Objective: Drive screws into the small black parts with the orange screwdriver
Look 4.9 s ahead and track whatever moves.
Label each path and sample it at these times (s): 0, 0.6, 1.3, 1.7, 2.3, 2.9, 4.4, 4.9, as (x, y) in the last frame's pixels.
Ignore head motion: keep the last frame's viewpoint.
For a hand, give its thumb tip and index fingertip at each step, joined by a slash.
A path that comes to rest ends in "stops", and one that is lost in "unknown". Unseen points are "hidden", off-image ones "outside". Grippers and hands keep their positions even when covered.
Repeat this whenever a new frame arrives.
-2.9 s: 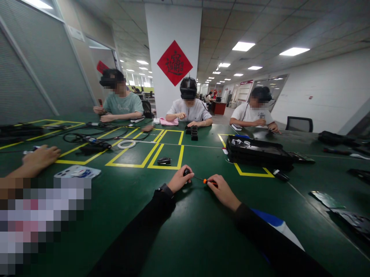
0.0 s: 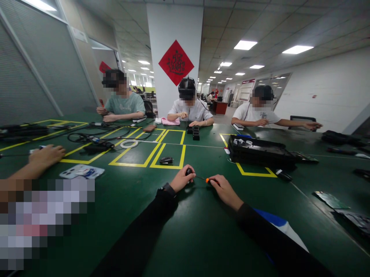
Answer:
orange and black screwdriver: (210, 181) (211, 181) (211, 180) (211, 181) (214, 185) (213, 189) (217, 185) (215, 184)
left hand: (195, 174)/(194, 173) (196, 174)/(194, 173) (195, 175)/(195, 173) (189, 166)/(193, 171) (194, 171)/(196, 175) (194, 170)/(197, 175) (196, 172)/(197, 175) (199, 178)/(197, 174)
right hand: (212, 180)/(208, 181) (211, 183)/(209, 181) (212, 183)/(210, 180) (211, 183)/(210, 180) (210, 184)/(208, 181) (208, 189)/(206, 185) (214, 183)/(210, 180) (212, 181)/(209, 181)

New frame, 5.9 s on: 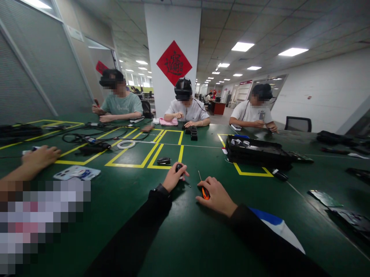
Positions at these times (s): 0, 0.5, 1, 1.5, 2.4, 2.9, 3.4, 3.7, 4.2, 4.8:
small black part with silver ring: (180, 169) (194, 186) (210, 175) (215, 181) (279, 177) (276, 175) stops
left hand: (186, 166)/(186, 168) (189, 168)/(197, 183) (191, 173)/(189, 175) (187, 182)/(184, 182) (192, 176)/(190, 177) (200, 176)/(201, 174) (201, 175)/(202, 176) (203, 177)/(204, 179) (204, 178)/(205, 180) (164, 161)/(156, 158)
right hand: (199, 198)/(199, 187) (199, 193)/(194, 180) (211, 178)/(212, 170) (217, 186)/(215, 179) (278, 181)/(282, 176) (227, 178)/(223, 174) (207, 177)/(203, 176) (207, 178)/(202, 176) (209, 176)/(206, 177) (288, 178)/(287, 176)

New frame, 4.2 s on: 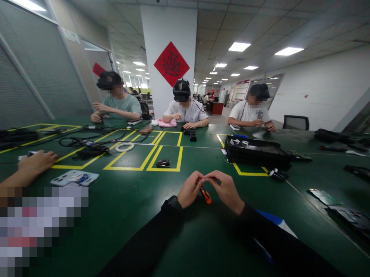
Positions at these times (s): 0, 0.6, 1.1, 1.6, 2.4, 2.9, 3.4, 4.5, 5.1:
orange and black screwdriver: (206, 195) (206, 195) (206, 195) (206, 195) (206, 195) (206, 195) (205, 187) (213, 179) (205, 183)
small black part with silver ring: (163, 163) (163, 163) (163, 163) (163, 163) (163, 163) (165, 163) (173, 166) (191, 176) (185, 177)
left hand: (205, 180)/(206, 182) (164, 163)/(156, 160) (162, 164)/(157, 161) (162, 164)/(157, 161) (160, 166)/(157, 160) (165, 167)/(162, 158) (174, 169)/(172, 164) (192, 168)/(193, 166) (186, 165)/(191, 168)
right hand: (209, 178)/(206, 179) (288, 178)/(287, 175) (284, 178)/(284, 176) (284, 176)/(284, 175) (283, 177)/(283, 175) (268, 170)/(268, 168) (204, 192)/(211, 196) (211, 172)/(206, 181) (206, 185)/(203, 182)

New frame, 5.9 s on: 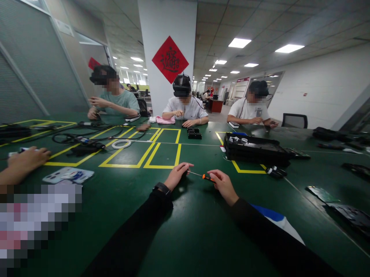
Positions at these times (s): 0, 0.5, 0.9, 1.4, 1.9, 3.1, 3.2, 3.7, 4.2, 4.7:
orange and black screwdriver: (208, 178) (210, 179) (210, 189) (210, 185) (211, 182) (212, 176) stops
right hand: (211, 175)/(209, 174) (213, 177)/(207, 177) (203, 188)/(202, 187) (206, 184)/(203, 184) (208, 181)/(206, 179) (210, 178)/(211, 176) (211, 177)/(211, 175) (211, 176)/(210, 174) (215, 173)/(209, 174) (215, 174)/(210, 174)

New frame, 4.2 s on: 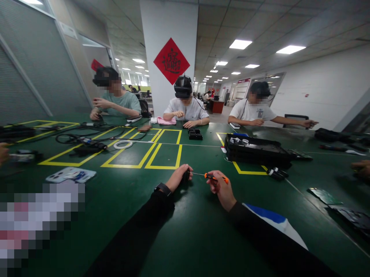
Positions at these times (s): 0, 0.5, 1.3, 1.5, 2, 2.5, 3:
right hand: (216, 174)/(210, 175) (216, 174)/(211, 174) (216, 174)/(213, 173) (216, 174)/(212, 174) (215, 174)/(211, 174) (210, 179)/(207, 175) (214, 175)/(208, 176)

